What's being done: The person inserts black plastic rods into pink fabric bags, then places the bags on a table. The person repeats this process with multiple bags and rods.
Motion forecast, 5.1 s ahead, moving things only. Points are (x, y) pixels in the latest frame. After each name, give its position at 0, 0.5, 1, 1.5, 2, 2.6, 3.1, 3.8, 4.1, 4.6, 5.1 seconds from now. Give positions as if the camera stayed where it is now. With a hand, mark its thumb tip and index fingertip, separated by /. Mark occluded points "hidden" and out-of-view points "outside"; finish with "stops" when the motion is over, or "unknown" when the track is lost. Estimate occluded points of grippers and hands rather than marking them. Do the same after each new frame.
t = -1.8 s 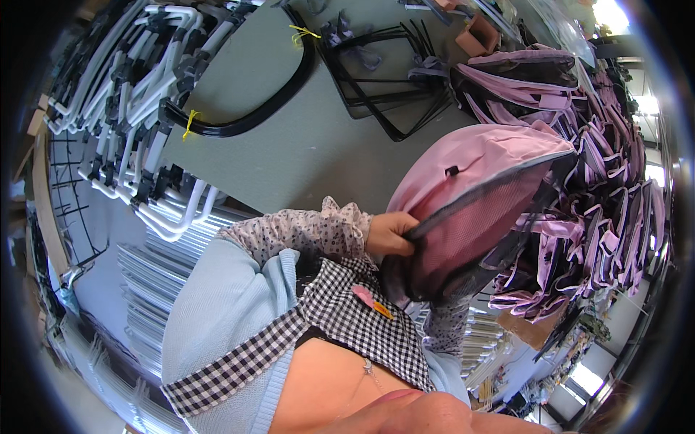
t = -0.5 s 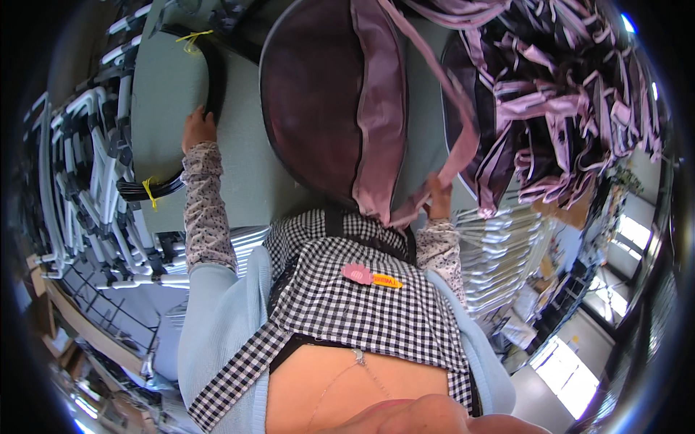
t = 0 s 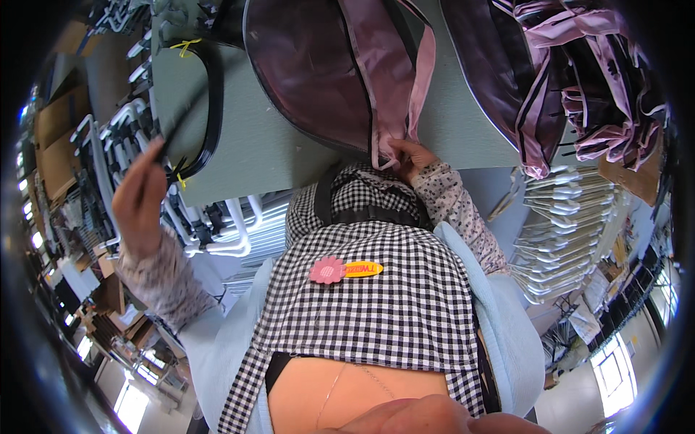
pink and black mesh fabric bag: (342, 71) (339, 63) (339, 61) (346, 55) (368, 97) (445, 33) (302, 53) (403, 84) (388, 87) (397, 99) (374, 95)
curved black plastic rod: (165, 146) (270, 266) (315, 278) (218, 182) (197, 203) (280, 173) hidden hidden hidden hidden hidden
U-shaped black plastic rod: hidden hidden hidden hidden hidden hidden hidden hidden hidden (291, 41) (222, 100)
left hand: (156, 174)/(156, 145) (285, 280)/(312, 254) (335, 288)/(368, 257) (332, 174)/(337, 157) (299, 218)/(296, 190) (253, 202)/(269, 171) (282, 193)/(295, 171) (312, 131)/(324, 122) (311, 87)/(322, 68) (294, 50)/(296, 42) (272, 117)/(252, 94)
right hand: (390, 138)/(393, 138) (386, 128)/(384, 134) (377, 124)/(373, 120) (358, 158)/(368, 133) (382, 131)/(379, 86) (550, 64)/(540, 30) (434, 144)/(442, 144) (410, 181)/(408, 193) (402, 135)/(398, 105) (419, 129)/(420, 117) (414, 76)/(386, 84)

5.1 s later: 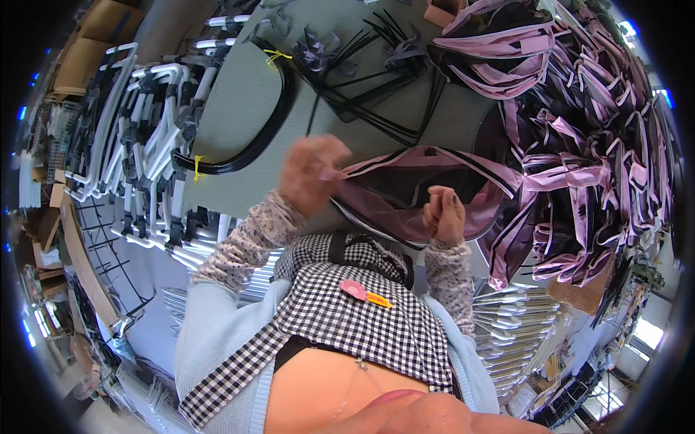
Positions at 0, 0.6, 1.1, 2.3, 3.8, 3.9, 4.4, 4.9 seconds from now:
pink and black mesh fabric bag: (418, 193) (418, 193) (418, 193) (424, 188) (380, 182) (381, 184) (386, 186) (391, 185)
U-shaped black plastic rod: (309, 136) (385, 255) (380, 232) (280, 145) (214, 166) (211, 166) (197, 152) (204, 148)
left hand: (339, 174)/(341, 148) (310, 163)/(325, 167) (300, 164)/(319, 166) (321, 190)/(323, 169) (256, 193)/(250, 191) (253, 198)/(246, 195) (243, 205)/(237, 198) (239, 196)/(234, 191)
right hand: (453, 191)/(430, 189) (549, 217)/(530, 223) (509, 180)/(486, 178) (336, 185)/(330, 169) (385, 162)/(392, 154) (386, 165)/(393, 157) (397, 186)/(398, 179) (409, 157)/(409, 158)

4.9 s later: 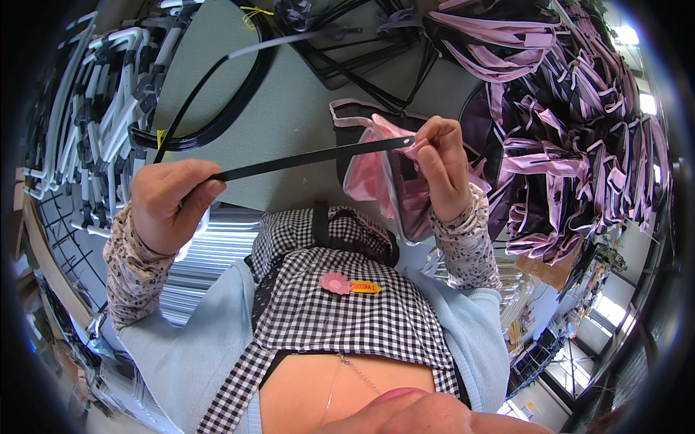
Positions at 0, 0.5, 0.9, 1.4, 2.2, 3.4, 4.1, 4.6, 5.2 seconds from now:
pink and black mesh fabric bag: (393, 168) (390, 169) (391, 170) (388, 170) (426, 143) (522, 269) (546, 258) (499, 206) (479, 257)
U-shaped black plastic rod: (174, 125) (159, 129) (158, 123) (152, 121) (273, 127) (537, 285) (574, 286) (465, 210) hidden
left hand: (220, 184)/(213, 177) (224, 187)/(216, 180) (225, 189)/(217, 181) (218, 189)/(213, 180) (269, 148)/(256, 139) (605, 321)/(529, 244) (587, 295)/(576, 262) (509, 182)/(488, 170) (478, 297)/(476, 277)
right hand: (422, 143)/(419, 142) (406, 174)/(406, 165) (409, 173)/(406, 168) (408, 176)/(403, 169) (298, 143)/(321, 131) (545, 260)/(554, 267) (503, 261)/(521, 256) (471, 271)/(482, 267) (529, 271)/(526, 244)

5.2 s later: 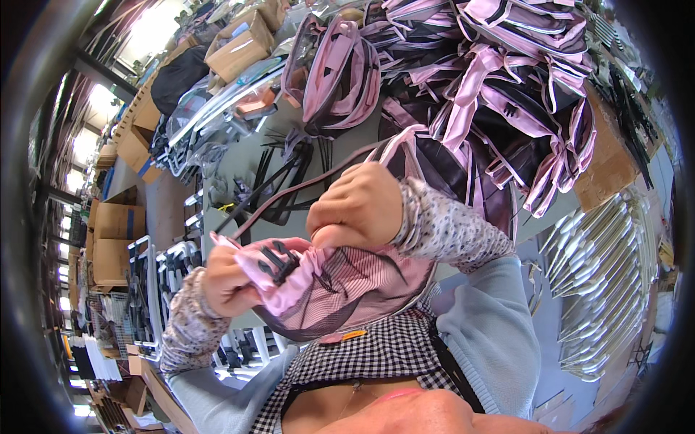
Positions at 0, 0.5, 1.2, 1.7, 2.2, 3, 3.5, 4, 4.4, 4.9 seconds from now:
pink and black mesh fabric bag: (347, 266) (387, 219) (396, 236) (374, 226) (327, 52) (333, 64) stops
pink and black mesh fabric bag: (467, 184) (467, 184) (467, 184) (467, 184) (467, 184) (433, 182) (416, 195) (390, 217) (339, 178) (357, 181)
pink and black mesh fabric bag: hidden hidden hidden hidden hidden hidden hidden (450, 234) (446, 234) (444, 210)
left hand: (273, 295)/(271, 282) (294, 252)/(293, 256) (409, 302)/(418, 269) (371, 272)/(374, 251) (330, 74)/(324, 42) (355, 128)/(351, 108) (372, 216)/(368, 217) (360, 245)/(358, 235) (296, 224)/(283, 213) (265, 259)/(255, 254)
right hand: (318, 245)/(328, 223) (321, 282)/(327, 247) (466, 170)/(461, 165) (432, 206)/(429, 200) (434, 118)/(428, 91) (454, 197)/(470, 174) (403, 240)/(413, 225) (452, 210)/(455, 209) (462, 210)/(474, 195) (390, 208)/(405, 197)

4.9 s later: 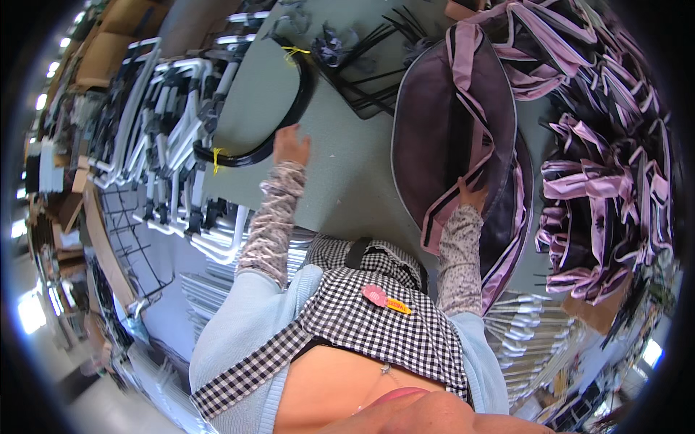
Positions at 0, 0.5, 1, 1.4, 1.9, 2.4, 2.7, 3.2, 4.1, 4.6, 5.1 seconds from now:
pink and black mesh fabric bag: (454, 130) (437, 141) (435, 140) (435, 144) (441, 155) (432, 161) (426, 156) (436, 166) (502, 229) (479, 276) (474, 186)
curved black plastic rod: hidden (294, 122) (326, 155) (372, 221) (393, 282) (421, 313) (431, 323) (445, 348) (386, 239) hidden hidden
left hand: (308, 137)/(298, 125) (292, 114)/(290, 113) (316, 163)/(325, 145) (362, 225)/(374, 214) (376, 285)/(392, 277) (409, 312)/(423, 306) (419, 321)/(434, 316) (426, 352)/(446, 341) (432, 256)/(439, 233) (446, 274)/(447, 250) (455, 155)/(463, 129)
right hand: (462, 178)/(478, 178) (359, 196)/(364, 176) (367, 193)/(370, 181) (436, 228)/(446, 214) (444, 237)/(459, 226) (459, 224)/(455, 222) (439, 225)/(431, 224) (447, 228)/(442, 226) (489, 262)/(487, 243) (517, 218)/(520, 204) (537, 186)/(545, 180)

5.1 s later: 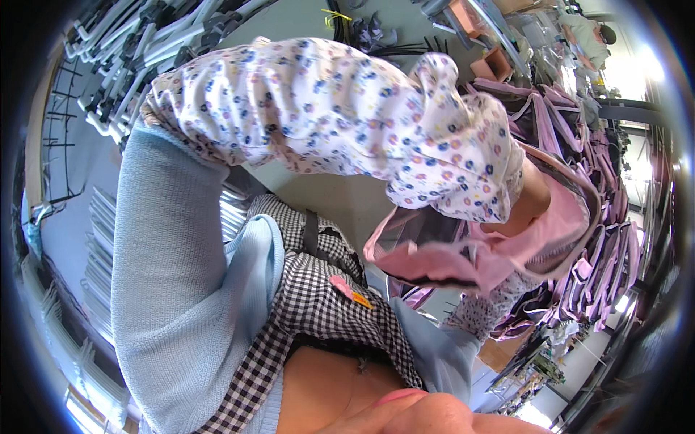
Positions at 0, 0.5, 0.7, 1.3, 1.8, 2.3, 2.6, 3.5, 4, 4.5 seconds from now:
pink and black mesh fabric bag: (500, 239) (504, 279) (493, 291) (415, 200) (407, 217) stops
U-shaped black plastic rod: hidden hidden hidden hidden hidden (393, 123) (391, 129) (351, 211) (344, 200) (357, 188)
left hand: (569, 237)/(555, 216) (621, 188)/(606, 172) (600, 152)/(588, 141) (347, 208)/(373, 197) (361, 161)/(366, 158) (387, 132)/(392, 126) (393, 127)/(395, 128) (345, 120)/(350, 112) (312, 91)/(323, 88) (332, 89)/(343, 85)
right hand: (512, 251)/(516, 248) (513, 267)/(515, 266) (507, 279)/(508, 279) (414, 239)/(436, 236) (379, 257)/(405, 248) (379, 266)/(404, 258) (379, 261)/(396, 256) (441, 236)/(430, 221) (502, 237)/(485, 236) (447, 197)/(432, 200)

